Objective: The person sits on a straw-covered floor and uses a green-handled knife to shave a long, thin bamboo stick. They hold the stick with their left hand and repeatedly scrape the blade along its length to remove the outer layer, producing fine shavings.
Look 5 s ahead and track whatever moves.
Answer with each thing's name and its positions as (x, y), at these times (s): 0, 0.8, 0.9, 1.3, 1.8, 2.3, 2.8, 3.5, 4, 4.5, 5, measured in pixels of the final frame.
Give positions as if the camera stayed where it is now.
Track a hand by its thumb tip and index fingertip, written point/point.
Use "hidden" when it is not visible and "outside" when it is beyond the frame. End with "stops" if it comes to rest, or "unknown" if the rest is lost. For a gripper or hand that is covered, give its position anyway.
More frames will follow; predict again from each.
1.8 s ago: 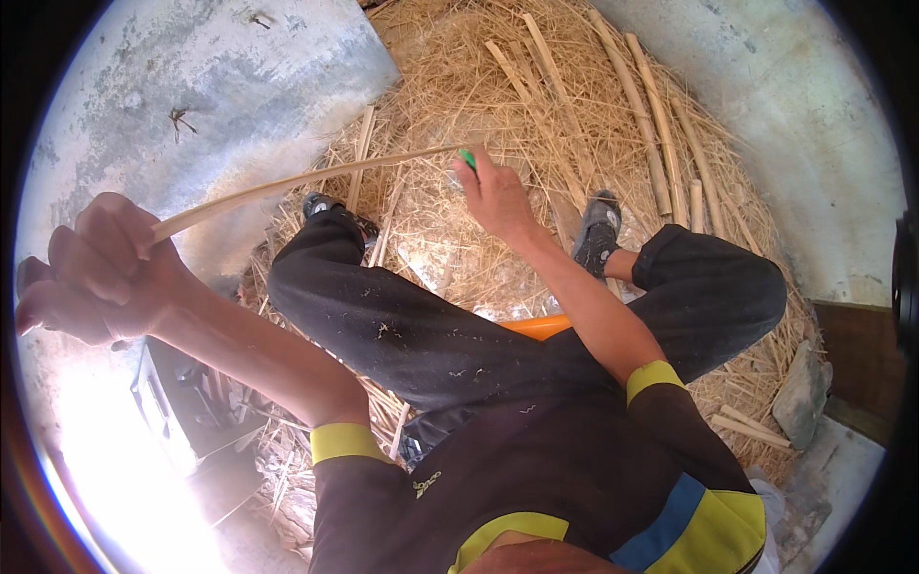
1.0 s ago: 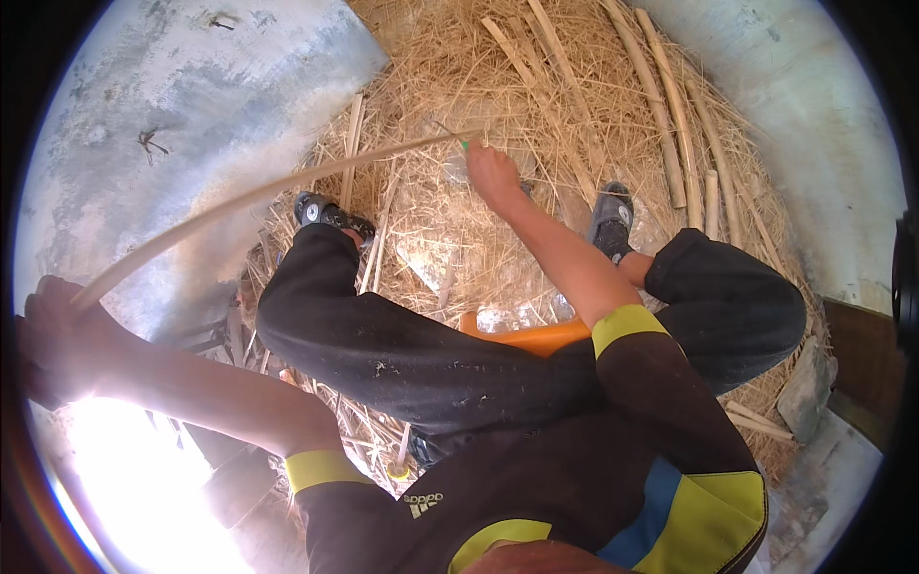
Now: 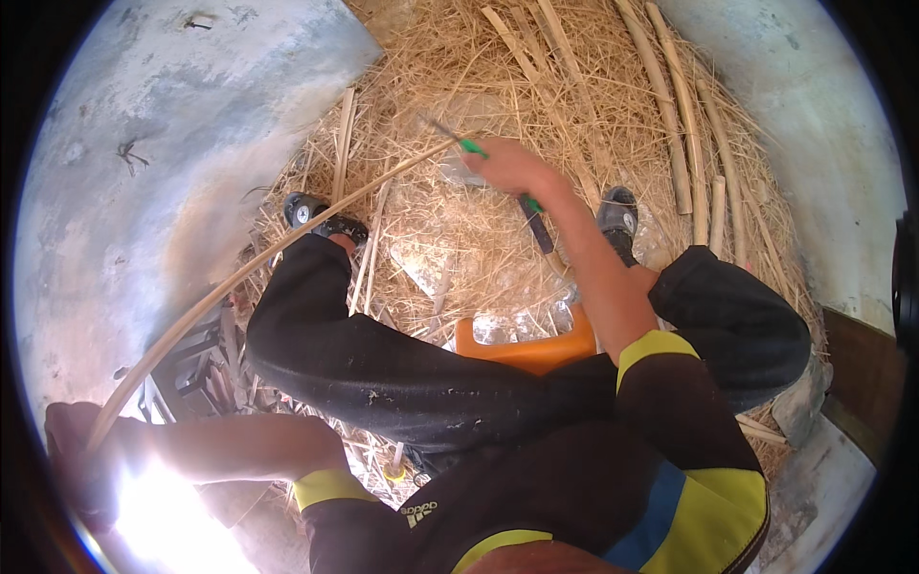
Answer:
long thin bamboo strip: (230, 295) outside outside outside outside (328, 560) (339, 544) outside (326, 487) (355, 525) (324, 500)
green-handled utility knife: (475, 149) (402, 385) (447, 334) (419, 379) (440, 326) (420, 316) (402, 349) (410, 392) (438, 299) (411, 348) (452, 278)
right hand: (467, 160)/(482, 172) (404, 402)/(422, 379) (436, 362)/(453, 339) (421, 394)/(435, 372) (428, 348)/(443, 321) (419, 341)/(434, 316) (404, 373)/(418, 340) (417, 396)/(438, 377) (432, 315)/(446, 296) (415, 363)/(430, 339) (450, 299)/(462, 287)

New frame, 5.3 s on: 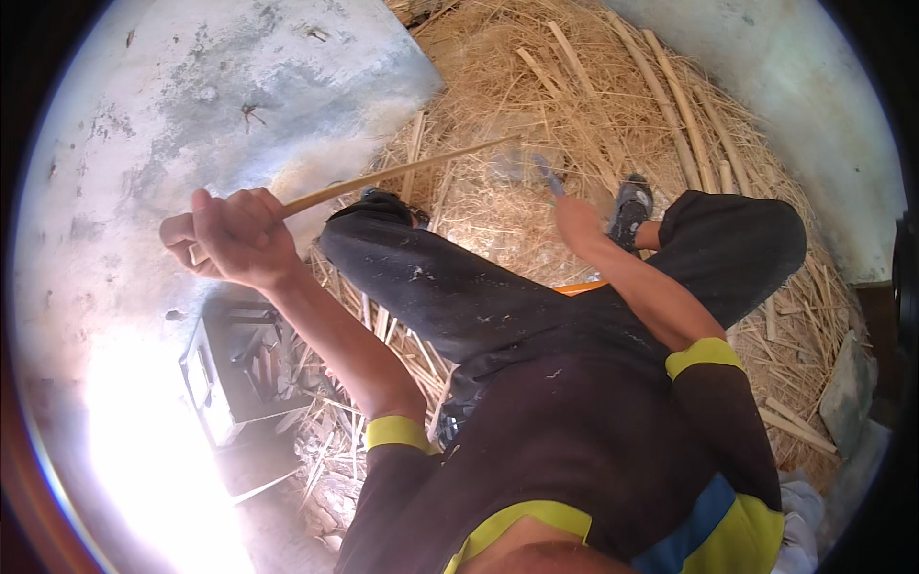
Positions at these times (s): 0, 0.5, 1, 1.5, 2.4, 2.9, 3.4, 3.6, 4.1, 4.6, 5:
long thin bamboo strip: (370, 179) (364, 191) (352, 182) (360, 176) (366, 170) (365, 164) (370, 170) (371, 169) (356, 175) (353, 169) (361, 164)
green-handled utility knife: (557, 194) (433, 186) (534, 192) (462, 181) (464, 176) (474, 177) (447, 180) (415, 202) (437, 183) (476, 174) (541, 185)
left hand: (191, 204)/(206, 244) (198, 221)/(214, 257) (189, 218)/(201, 258) (180, 207)/(202, 252) (180, 191)/(196, 238) (175, 202)/(191, 236) (178, 212)/(200, 262) (181, 208)/(204, 259) (176, 210)/(188, 237) (186, 202)/(196, 236) (185, 196)/(193, 231)
right hand: (537, 208)/(541, 197) (433, 194)/(448, 186) (524, 197)/(531, 191) (453, 192)/(465, 188) (462, 182)/(474, 185) (460, 185)/(473, 190) (431, 199)/(446, 198) (426, 201)/(442, 198) (438, 185)/(449, 183) (463, 187)/(474, 186) (534, 194)/(539, 192)

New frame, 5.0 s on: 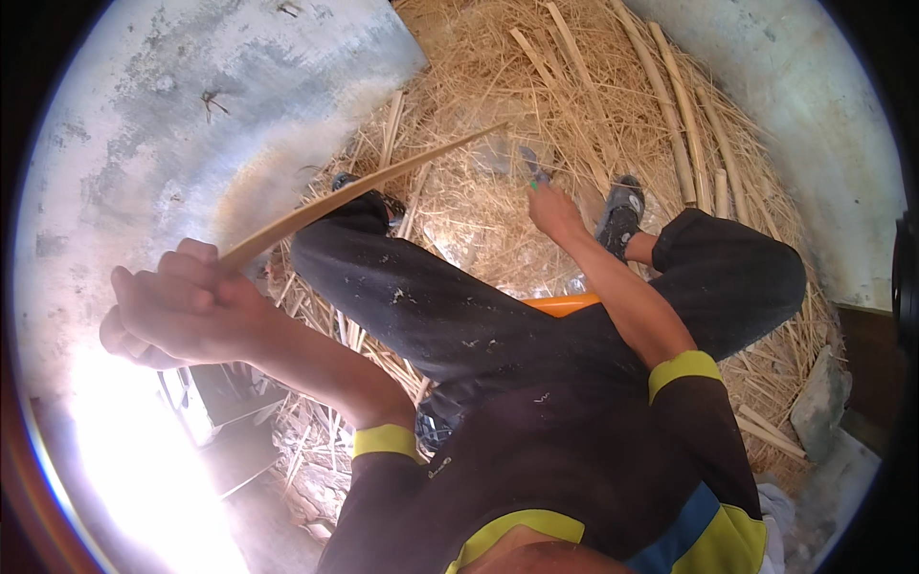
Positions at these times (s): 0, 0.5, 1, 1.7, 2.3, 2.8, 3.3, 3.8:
long thin bamboo strip: (337, 199) (318, 233) (318, 239) (337, 218) (336, 229) (339, 230) (347, 210) (336, 221)
green-handled utility knife: (536, 185) (409, 220) (378, 262) (448, 195) (434, 202) (424, 207) (500, 193) (424, 209)
left hand: (125, 268)/(142, 311) (140, 316)/(166, 351) (139, 346)/(179, 359) (138, 316)/(177, 340) (134, 355)/(178, 358) (121, 367)/(190, 363) (130, 299)/(166, 331) (122, 287)/(150, 329)
right hand: (528, 195)/(532, 192) (403, 240)/(421, 231) (394, 269)/(415, 252) (436, 217)/(454, 210) (426, 223)/(442, 212) (442, 216)/(457, 211) (499, 207)/(505, 199) (428, 225)/(444, 217)

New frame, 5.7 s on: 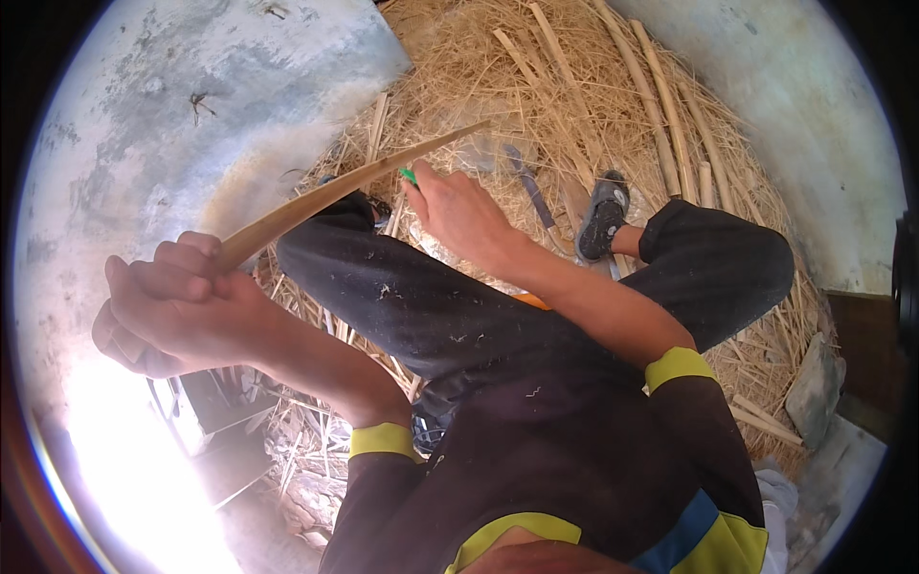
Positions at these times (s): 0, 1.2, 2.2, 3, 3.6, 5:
long thin bamboo strip: (323, 197) (319, 191) (295, 196) (302, 143) (309, 135) (340, 249)
green-handled utility knife: (409, 177) (422, 171) (474, 166) (470, 136) (490, 128) (400, 272)
left hand: (125, 249)/(142, 305) (117, 263)/(135, 289) (115, 227)/(125, 261) (103, 160)/(123, 224) (96, 171)/(103, 176) (167, 335)/(197, 372)
right hand: (420, 185)/(431, 177) (430, 188)/(443, 183) (461, 155)/(461, 162) (461, 140)/(469, 141) (493, 138)/(498, 135) (402, 285)/(421, 272)

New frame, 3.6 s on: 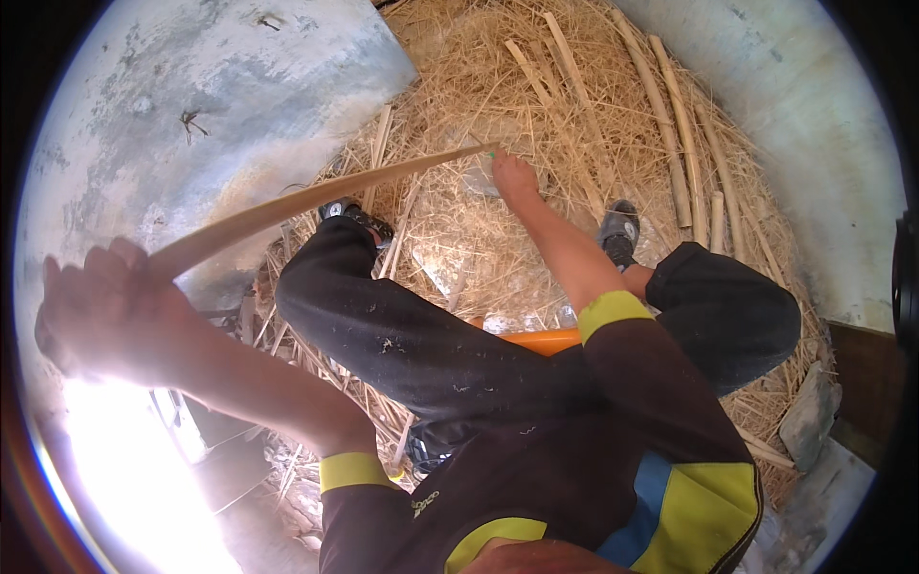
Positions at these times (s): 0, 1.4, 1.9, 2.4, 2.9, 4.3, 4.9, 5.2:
long thin bamboo strip: (294, 204) (341, 406) (355, 421) (370, 455) (346, 402) (353, 415) (343, 409) (349, 395)
green-handled utility knife: (494, 154) (402, 363) (456, 320) (446, 331) (419, 326) (396, 349) (459, 309) (424, 347)
left hand: (70, 268)/(78, 277) (188, 476)/(226, 507) (207, 485)/(228, 511) (237, 528)/(267, 537) (180, 476)/(210, 502) (222, 514)/(255, 517) (209, 500)/(229, 531) (202, 513)/(239, 518)
right hand: (497, 165)/(503, 161) (404, 379)/(422, 360) (452, 336)/(468, 318) (448, 342)/(463, 327) (416, 350)/(435, 331) (405, 371)/(425, 347) (454, 336)/(460, 303) (418, 368)/(434, 347)

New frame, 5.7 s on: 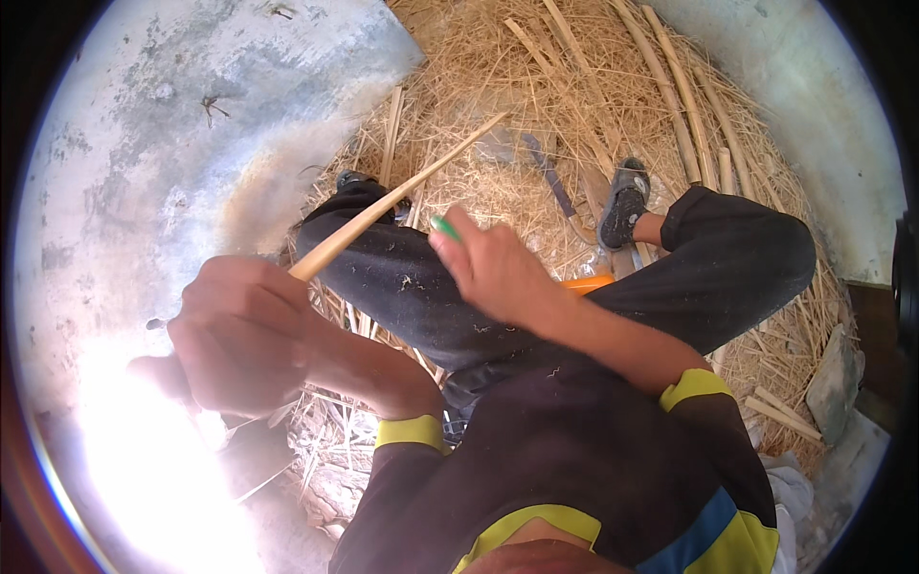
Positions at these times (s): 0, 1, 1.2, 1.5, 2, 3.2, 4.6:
long thin bamboo strip: (369, 215) (342, 237) (339, 242) (334, 251) (317, 247) (285, 78) (356, 252)
green-handled utility knife: (445, 228) (444, 222) (392, 266) (406, 244) (454, 200) (539, 141) (409, 266)
left hand: (187, 335)/(228, 375) (167, 325)/(205, 357) (162, 319)/(205, 351) (165, 328)/(198, 357) (155, 316)/(191, 349) (106, 62)/(144, 66) (239, 321)/(295, 294)
right hand: (439, 240)/(454, 232) (432, 229)/(454, 226) (399, 272)/(421, 264) (404, 254)/(423, 242) (443, 209)/(464, 207) (516, 143)/(525, 151) (416, 292)/(435, 274)

